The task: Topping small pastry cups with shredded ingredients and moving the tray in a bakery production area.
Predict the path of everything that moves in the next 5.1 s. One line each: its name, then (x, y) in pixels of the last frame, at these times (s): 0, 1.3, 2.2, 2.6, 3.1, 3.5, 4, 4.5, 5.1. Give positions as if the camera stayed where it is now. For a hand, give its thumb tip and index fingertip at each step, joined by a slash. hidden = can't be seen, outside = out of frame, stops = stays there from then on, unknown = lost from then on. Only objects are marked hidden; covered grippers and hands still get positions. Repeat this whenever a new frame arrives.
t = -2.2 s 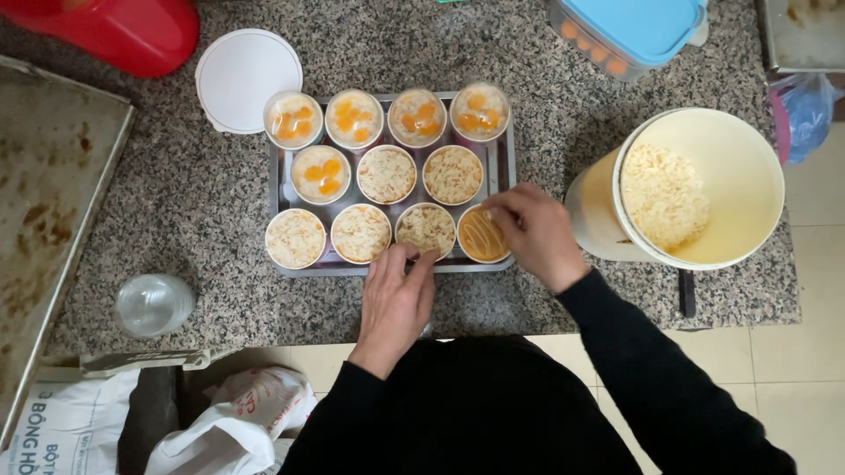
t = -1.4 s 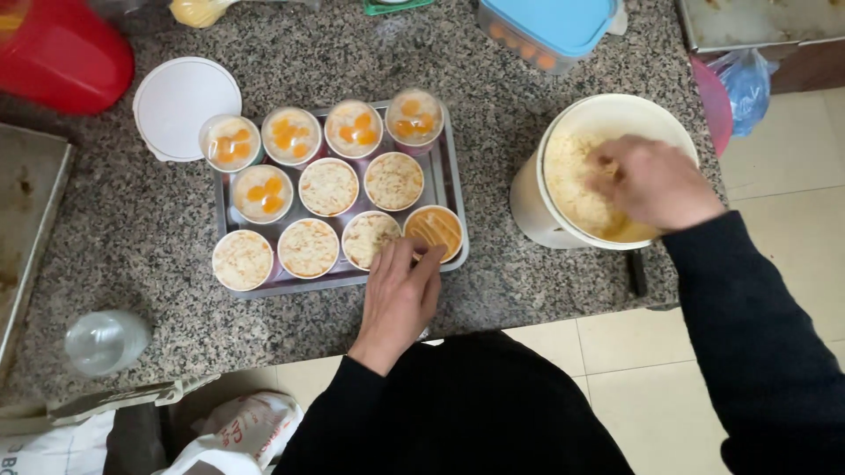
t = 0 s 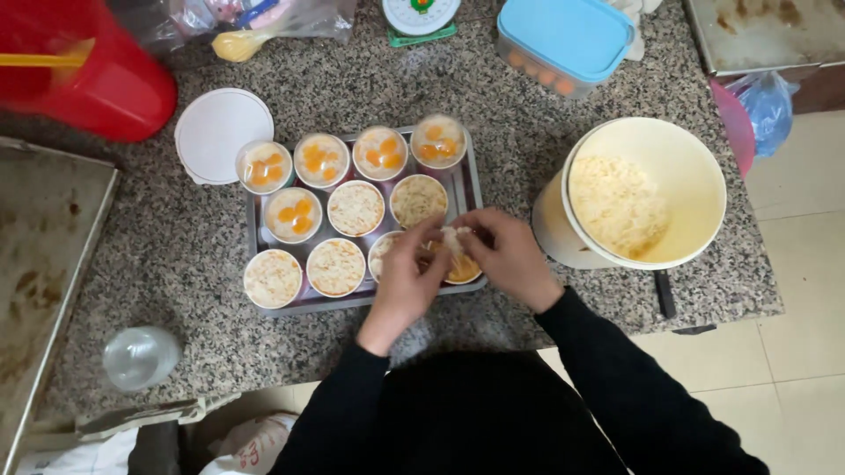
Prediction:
left hand: (447, 250)/(440, 216) (439, 246)/(442, 242) (447, 254)/(455, 239) (438, 257)/(446, 227) (442, 263)/(452, 238) (442, 257)/(451, 249) (464, 272)/(470, 266) (498, 261)/(511, 248) (469, 266)/(479, 255)
right hand: (463, 233)/(456, 219) (477, 247)/(475, 238) (480, 263)/(486, 260) (479, 260)/(481, 249) (475, 264)/(478, 253) (500, 256)/(489, 240) (638, 184)/(630, 170) (601, 214)/(596, 201) (652, 167)/(649, 159)

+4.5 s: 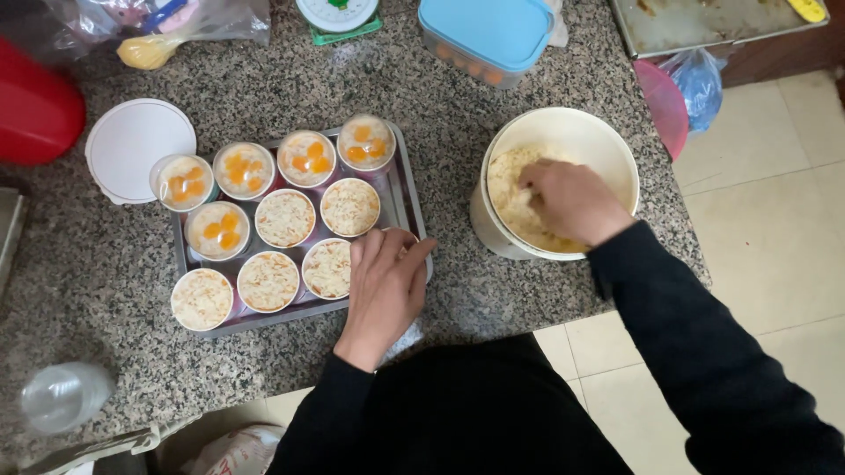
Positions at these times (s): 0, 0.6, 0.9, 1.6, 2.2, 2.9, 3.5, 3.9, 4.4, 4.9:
pinch of shredded topping: hidden (561, 154) (557, 172) (388, 259) (403, 263) (434, 261) (442, 264) (448, 264) (437, 260) (417, 250)
left hand: (423, 263)/(434, 248) (395, 270)/(404, 258) (372, 276)/(381, 261) (370, 261)/(375, 237) (371, 266)/(369, 265) (402, 272)/(399, 271) (364, 285)/(365, 274) (375, 292)/(387, 276) (376, 296)/(388, 277) (364, 284)/(373, 262)
right hand: (530, 204)/(526, 191) (565, 156)/(562, 148) (564, 175)/(558, 164) (390, 272)/(395, 249) (401, 271)/(398, 257) (415, 261)/(415, 248) (415, 263)/(429, 256) (423, 259)/(434, 257) (411, 262)/(432, 254) (418, 263)/(409, 231)

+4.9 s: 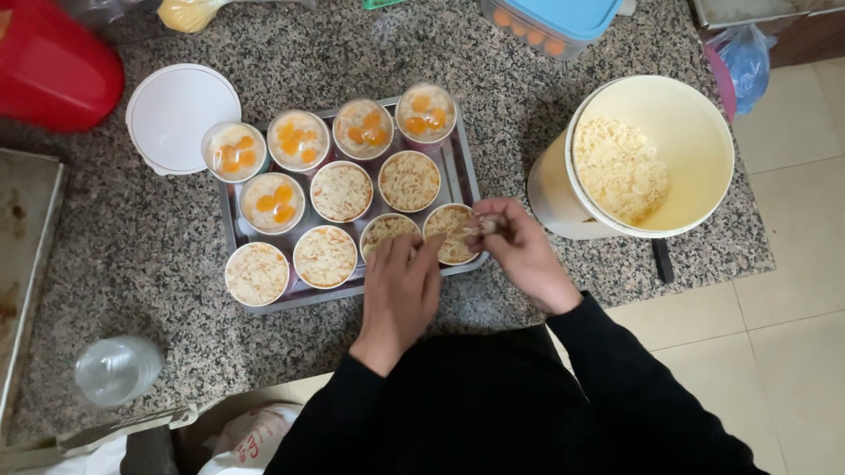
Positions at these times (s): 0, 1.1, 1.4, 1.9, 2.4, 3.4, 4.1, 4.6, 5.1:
left hand: (432, 260)/(442, 238) (435, 244)/(441, 233) (440, 254)/(451, 236) (425, 254)/(436, 229) (404, 266)/(418, 240) (441, 266)/(452, 244) (420, 272)/(428, 251) (361, 290)/(369, 269) (210, 294)/(234, 278)
right hand: (485, 240)/(474, 207) (486, 220)/(478, 203) (490, 221)/(479, 208) (488, 227)/(476, 221) (472, 235)/(446, 211) (487, 234)/(475, 222) (484, 257)/(477, 244) (504, 231)/(504, 213) (501, 220)/(497, 218)

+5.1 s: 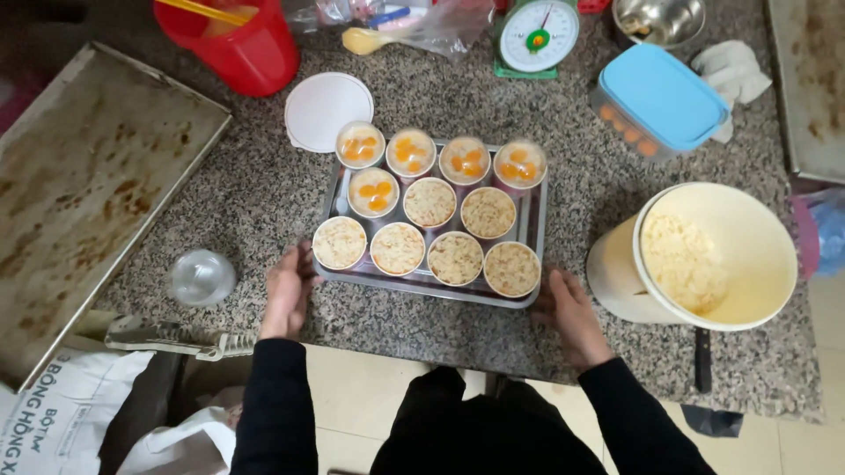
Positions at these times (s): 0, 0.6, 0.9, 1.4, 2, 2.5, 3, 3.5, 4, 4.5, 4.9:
metal tray of pastry cups: (433, 222) (413, 282) (362, 295) (342, 270) (349, 246) stops
cream plastic bucket of shredded topping: (696, 257) (696, 257) (696, 257) (696, 257) (688, 257) (622, 222) (591, 201) (570, 195) (591, 200) outside outside
round white bucket lid: (329, 112) (329, 112) (329, 112) (329, 112) (329, 112) (331, 111) (347, 111) (572, 123) (612, 175) outside outside
left hand: (291, 246)/(311, 243) (308, 379)/(318, 365) (321, 420)/(323, 411) (351, 387)/(349, 386) (295, 171)/(292, 164) (316, 107)/(284, 118) (343, 97)/(309, 72) (529, 159)/(542, 151) (604, 238)/(613, 216) (684, 264)/(694, 224) (643, 252)/(639, 225)
right hand: (555, 272)/(549, 273) (553, 266)/(542, 269) (484, 247)/(479, 232) (499, 253)/(473, 242) (774, 239)/(787, 232) (685, 232)/(693, 214) (654, 195)/(654, 186) (648, 189)/(627, 211) (636, 197)/(655, 214) outside outside

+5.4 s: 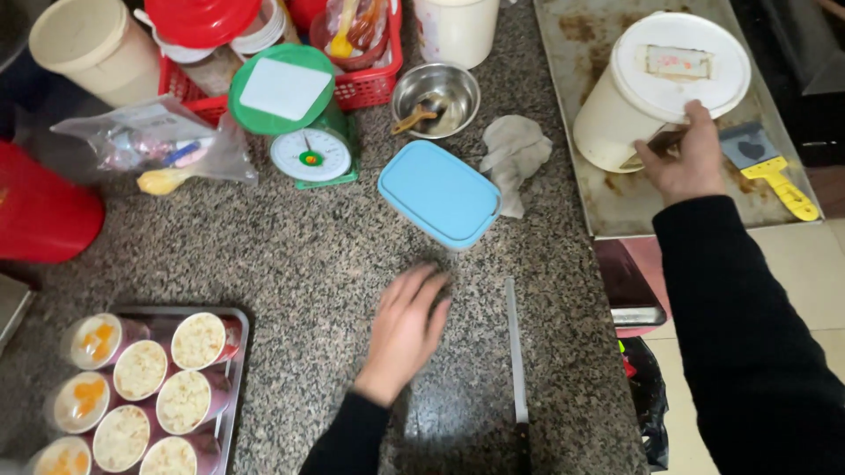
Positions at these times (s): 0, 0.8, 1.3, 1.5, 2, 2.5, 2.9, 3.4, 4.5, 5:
cream plastic bucket of shredded topping: (656, 98) (644, 110) stops
blue container lid: (438, 194) (414, 334) (384, 354) (378, 353) (385, 350) (363, 345) (307, 284) (349, 248) stops
clear container of egg yolks: (437, 205) (416, 342) (387, 361) (385, 360) (414, 354) (412, 346) (430, 330) (431, 341) (438, 345) (438, 345)
left hand: (447, 301)/(447, 274) (435, 390)/(432, 359) (412, 443)/(410, 436) (418, 431)/(411, 422) (414, 433)/(401, 420) (380, 411)/(371, 411) (274, 345)/(274, 340) (310, 305)/(318, 300) outside outside
right hand: (693, 99)/(681, 109) (466, 339)/(478, 318) (422, 349)/(424, 347) (429, 359)/(426, 357) (418, 373)/(396, 373) (435, 359)/(402, 363) (474, 343)/(454, 350) (487, 366)/(480, 360) outside outside

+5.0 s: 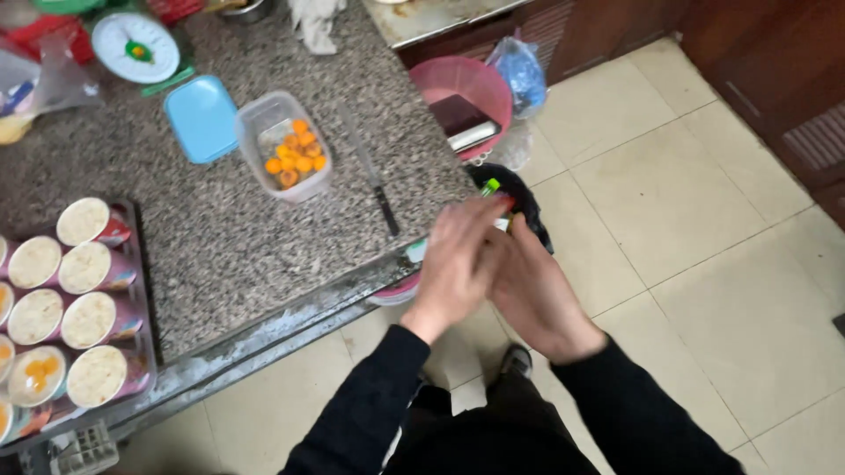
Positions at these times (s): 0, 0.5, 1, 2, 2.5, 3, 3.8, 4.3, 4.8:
left hand: (503, 239)/(506, 202) (612, 180)/(612, 139) (624, 181)/(617, 158) (632, 165)/(629, 146) (671, 156)/(675, 145) outside outside outside outside

